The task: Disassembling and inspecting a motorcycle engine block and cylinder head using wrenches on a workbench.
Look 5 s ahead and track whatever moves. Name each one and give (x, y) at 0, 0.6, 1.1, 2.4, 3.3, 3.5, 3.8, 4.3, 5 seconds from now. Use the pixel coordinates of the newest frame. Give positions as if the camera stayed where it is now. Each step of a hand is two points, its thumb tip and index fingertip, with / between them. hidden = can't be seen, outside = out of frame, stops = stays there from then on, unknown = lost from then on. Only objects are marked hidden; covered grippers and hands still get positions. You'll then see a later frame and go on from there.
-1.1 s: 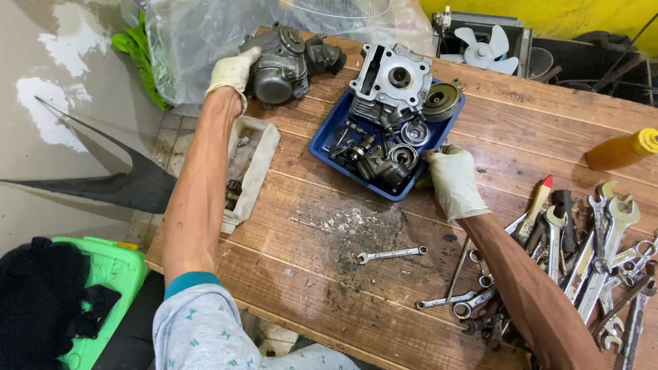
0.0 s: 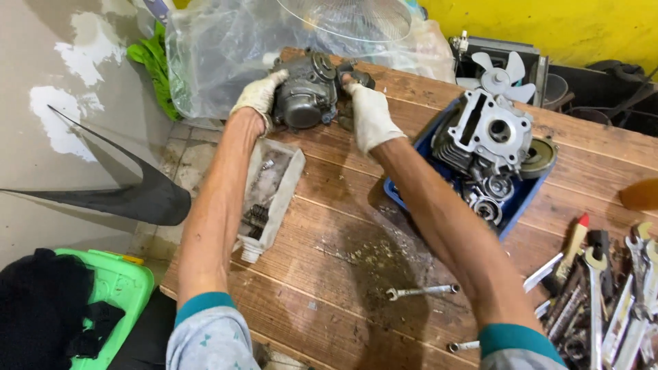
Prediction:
grey metal cylinder head with intake pipe: (306, 89) (317, 83) (369, 255) (335, 300) stops
blue tray of engine parts: (475, 170) (475, 170) (475, 170) (467, 177) (403, 125) (397, 117) (398, 118) (394, 117) (356, 106)
left hand: (290, 71)/(287, 79) (313, 61)/(297, 63) (351, 233)/(312, 197) (308, 304)/(289, 271) stops
right hand: (343, 74)/(359, 95) (328, 55)/(351, 64) (395, 258)/(399, 224) (513, 205)/(509, 205) (391, 162)/(405, 162) (381, 148)/(405, 156) (485, 166)/(482, 155) (458, 138)/(458, 140) (406, 144)/(401, 118)

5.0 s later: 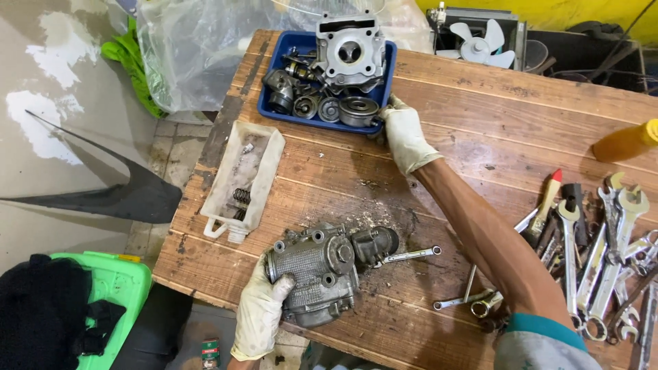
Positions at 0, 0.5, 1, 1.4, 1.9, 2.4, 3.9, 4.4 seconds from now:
grey metal cylinder head with intake pipe: (319, 271) (317, 270) (317, 271) (317, 270) (315, 272) (316, 273) (317, 270) (349, 254)
blue tray of engine parts: (327, 80) (327, 83) (328, 98) stops
left hand: (292, 276)/(277, 248) (290, 277)/(272, 249) (290, 278)/(274, 250) (289, 274)/(273, 249) (285, 278)/(271, 251) (284, 282)/(268, 251) (287, 277)/(270, 248) (318, 257)/(300, 224)
right hand: (381, 116)/(375, 91) (376, 116)/(368, 97) (415, 193)/(407, 182) (399, 272)/(395, 241) (412, 315)/(410, 299) (398, 312)/(393, 296) (396, 311)/(390, 292) (403, 301)/(398, 284)

